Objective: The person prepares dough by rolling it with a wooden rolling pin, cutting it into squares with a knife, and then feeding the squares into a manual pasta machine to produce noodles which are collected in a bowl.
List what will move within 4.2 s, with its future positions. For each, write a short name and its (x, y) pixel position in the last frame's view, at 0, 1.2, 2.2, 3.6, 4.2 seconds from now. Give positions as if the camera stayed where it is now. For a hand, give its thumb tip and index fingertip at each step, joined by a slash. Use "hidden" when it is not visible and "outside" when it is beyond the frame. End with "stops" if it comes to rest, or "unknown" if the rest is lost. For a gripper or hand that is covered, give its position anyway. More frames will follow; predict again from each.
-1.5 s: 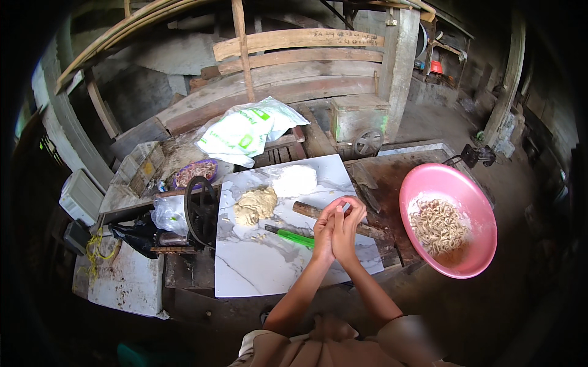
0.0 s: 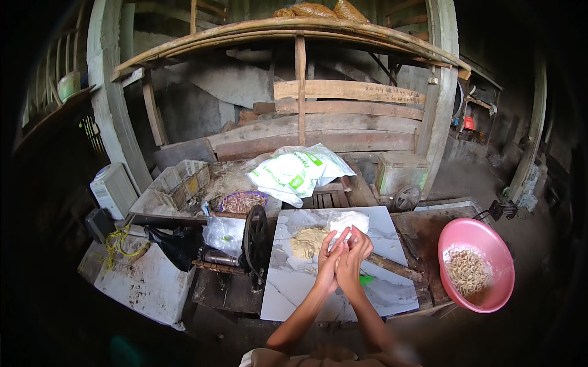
small piece of dough: hidden hidden hidden (336, 268) (345, 277)
left hand: (341, 243)/(338, 231) (303, 248)/(310, 235) (330, 236)/(340, 232) (321, 236)/(331, 229) (337, 258)/(345, 252)
right hand: (343, 245)/(355, 228) (351, 242)/(344, 261) (340, 252)/(334, 238) (338, 263)/(337, 248) (345, 257)/(335, 250)

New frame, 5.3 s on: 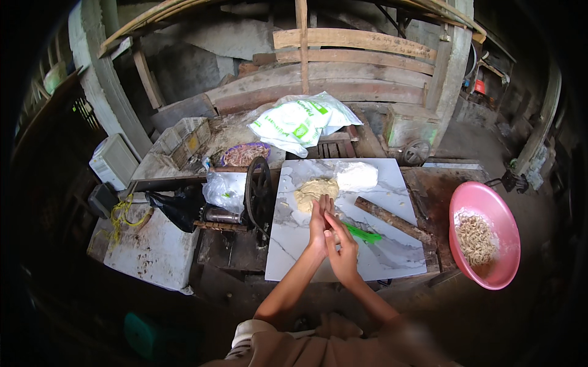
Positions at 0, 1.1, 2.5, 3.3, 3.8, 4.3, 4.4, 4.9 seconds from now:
small piece of dough: hidden hidden (319, 247) (323, 244) (327, 247) (329, 247) stops
green-handled knife: (359, 233) (359, 233) (399, 200) (392, 203) stops
left hand: (315, 201)/(326, 194) (321, 224)/(322, 215) (389, 210)/(388, 199) (332, 247)/(332, 230) (330, 252)/(335, 241) (331, 250)/(333, 240) (329, 251)/(330, 239) (330, 239)/(328, 235)
right hand: (333, 227)/(326, 216) (325, 239)/(328, 222) (392, 212)/(394, 205) (364, 224)/(364, 206) (356, 239)/(356, 219) (352, 238)/(351, 219) (350, 237)/(352, 220) (334, 238)/(333, 234)

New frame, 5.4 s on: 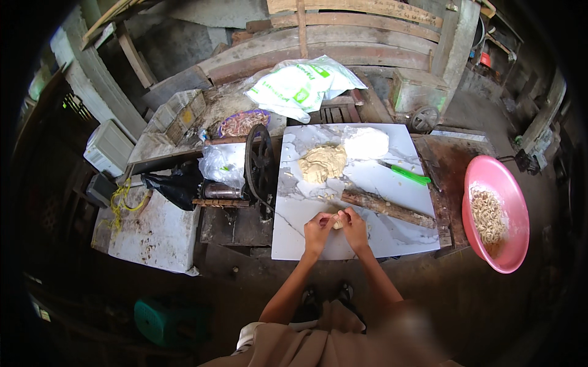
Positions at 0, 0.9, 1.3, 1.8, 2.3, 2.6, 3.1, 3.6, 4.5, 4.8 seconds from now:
wooden rolling pin: (388, 208) (388, 208) (388, 208) (388, 208) (388, 208) (380, 214) (363, 226) (369, 236) (363, 217) (366, 239)
left hand: (335, 217)/(331, 215) (335, 231)/(324, 211) (341, 245)/(336, 220) (341, 244)/(339, 218) (335, 228)/(340, 212) (331, 232)/(331, 220) (312, 192)/(298, 183) unknown
right hand: (341, 211)/(344, 213) (338, 217)/(342, 213) (344, 236)/(341, 219) (361, 208)/(366, 190) (359, 208)/(365, 191) (352, 214)/(357, 196) (329, 219)/(336, 208) (340, 219)/(345, 206) (340, 193)/(346, 180) (345, 221)/(348, 209)

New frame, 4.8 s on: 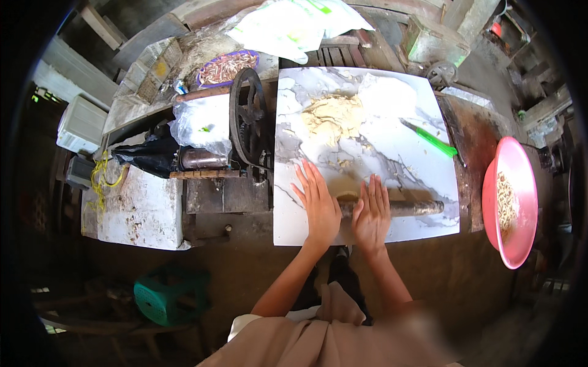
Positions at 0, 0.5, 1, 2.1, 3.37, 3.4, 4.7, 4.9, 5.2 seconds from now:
wooden rolling pin: (379, 209) (378, 209) (377, 197) (377, 195) (375, 190) (375, 185) (371, 196) (368, 181) (374, 203)
left hand: (328, 194)/(310, 164) (322, 189)/(306, 159) (327, 171)/(304, 146) (316, 175)/(299, 148) (317, 169)/(298, 150) (317, 164)/(296, 147) (311, 169)/(284, 157) unknown
right hand: (362, 196)/(365, 179) (358, 196)/(365, 177) (355, 180)/(362, 160) (349, 176)/(352, 161) (339, 172)/(342, 154) (339, 168)/(342, 150) (340, 179)/(347, 170) (333, 159)/(342, 140) (345, 196)/(349, 172)

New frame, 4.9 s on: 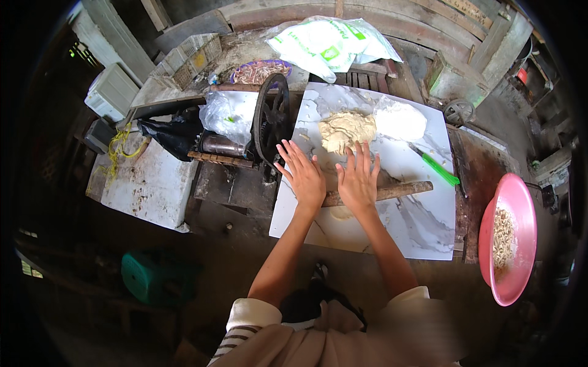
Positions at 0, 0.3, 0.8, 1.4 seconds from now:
wooden rolling pin: (369, 195) (371, 215) stops
right hand: (340, 167)/(352, 152) (345, 204)/(353, 182) (342, 205)/(355, 185) (347, 188)/(357, 172)

